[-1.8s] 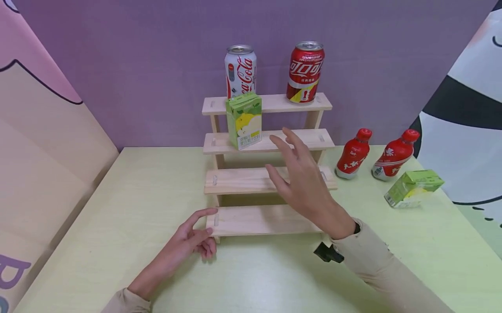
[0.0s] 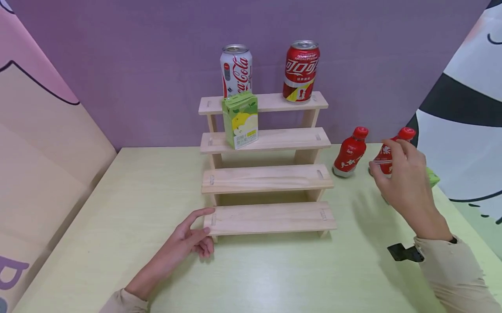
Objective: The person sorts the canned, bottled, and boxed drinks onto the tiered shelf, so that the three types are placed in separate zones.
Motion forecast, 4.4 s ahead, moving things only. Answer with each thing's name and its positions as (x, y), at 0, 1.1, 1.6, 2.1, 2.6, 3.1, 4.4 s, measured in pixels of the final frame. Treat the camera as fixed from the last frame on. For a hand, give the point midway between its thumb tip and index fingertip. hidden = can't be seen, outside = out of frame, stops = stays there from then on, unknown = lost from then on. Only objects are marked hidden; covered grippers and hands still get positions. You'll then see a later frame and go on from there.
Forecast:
green juice carton: (432, 178) (432, 178) (403, 189) (405, 188) (401, 186) (395, 171) (378, 142)
right hand: (382, 154) (412, 172) (411, 179) (407, 177) (402, 176) (394, 160) (382, 130)

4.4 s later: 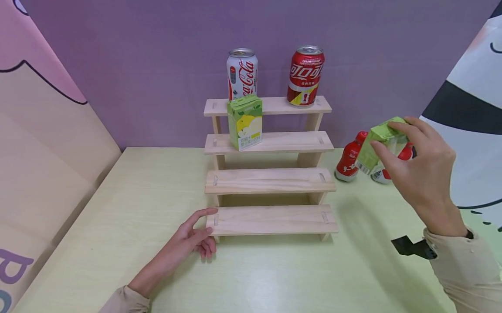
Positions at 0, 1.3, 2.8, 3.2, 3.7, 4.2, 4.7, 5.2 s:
green juice carton: (381, 145) (332, 121) (306, 121) stops
right hand: (385, 134) (334, 105) (310, 114) (316, 118) (335, 126) (352, 132) (358, 139) (355, 145)

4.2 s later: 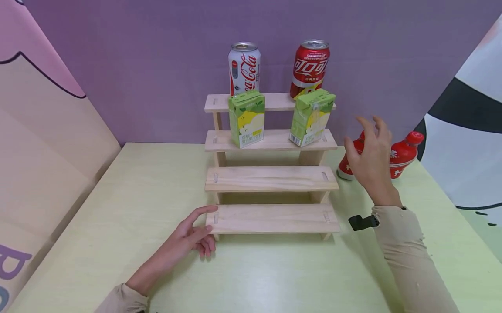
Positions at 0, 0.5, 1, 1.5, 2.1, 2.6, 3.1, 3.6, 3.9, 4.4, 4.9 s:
small red drink bottle: (351, 156) (351, 156) (352, 155) (354, 155) (353, 156) (352, 153) (357, 146) (354, 141) (354, 137) (361, 140) (371, 140)
right hand: (356, 130) (362, 138) (358, 144) (359, 144) (359, 144) (359, 141) (361, 134) (358, 128) (356, 127) (362, 130) (370, 132)

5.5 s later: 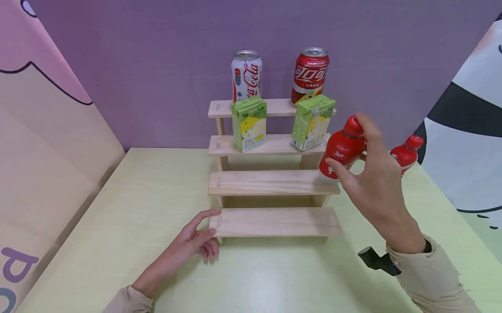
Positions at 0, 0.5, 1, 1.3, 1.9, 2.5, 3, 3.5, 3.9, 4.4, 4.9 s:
small red drink bottle: (343, 149) (309, 151) (280, 152) (268, 154) (258, 156) stops
right hand: (346, 142) (314, 144) (283, 144) (269, 144) (259, 146) (263, 149) (271, 152) (305, 152) (348, 137) (398, 125) (411, 132)

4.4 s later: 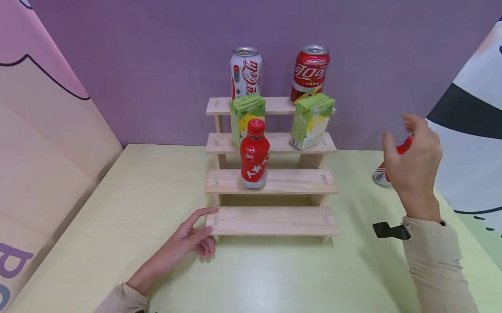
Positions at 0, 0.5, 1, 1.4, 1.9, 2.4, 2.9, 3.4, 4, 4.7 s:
small red drink bottle: (390, 165) (390, 165) (390, 165) (396, 160) (397, 161) (396, 161) (392, 161) (388, 150) (383, 147) hidden
right hand: (398, 125) (411, 132) (412, 142) (404, 147) (405, 147) (404, 147) (398, 144) (392, 134) (386, 127) unknown

